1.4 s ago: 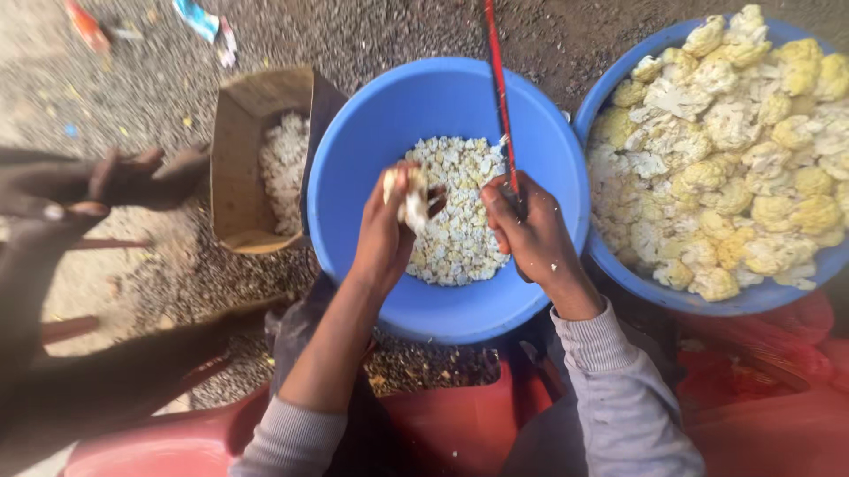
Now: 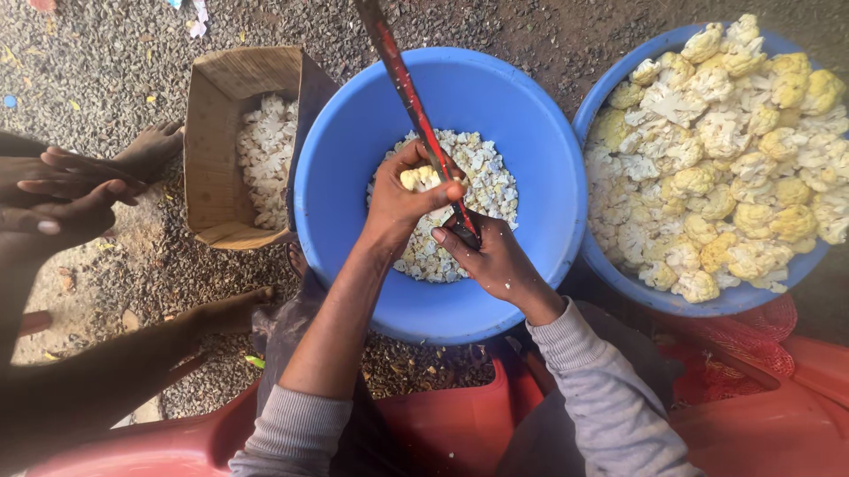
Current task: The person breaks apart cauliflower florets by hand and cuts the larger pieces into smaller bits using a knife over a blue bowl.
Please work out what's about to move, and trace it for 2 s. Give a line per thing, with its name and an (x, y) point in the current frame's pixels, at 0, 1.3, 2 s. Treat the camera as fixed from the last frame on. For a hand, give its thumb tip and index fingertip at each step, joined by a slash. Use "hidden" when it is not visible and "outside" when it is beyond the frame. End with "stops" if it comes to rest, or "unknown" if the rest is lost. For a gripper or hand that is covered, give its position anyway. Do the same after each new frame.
long red and black knife: (418, 113) (512, 127) (389, 146)
cauliflower floret: (422, 180) (442, 184) (418, 170)
left hand: (459, 185)/(443, 169) (455, 164)/(455, 157) (369, 139)/(421, 147)
right hand: (435, 234)/(458, 252) (481, 191)/(471, 194) (437, 234)/(453, 238)

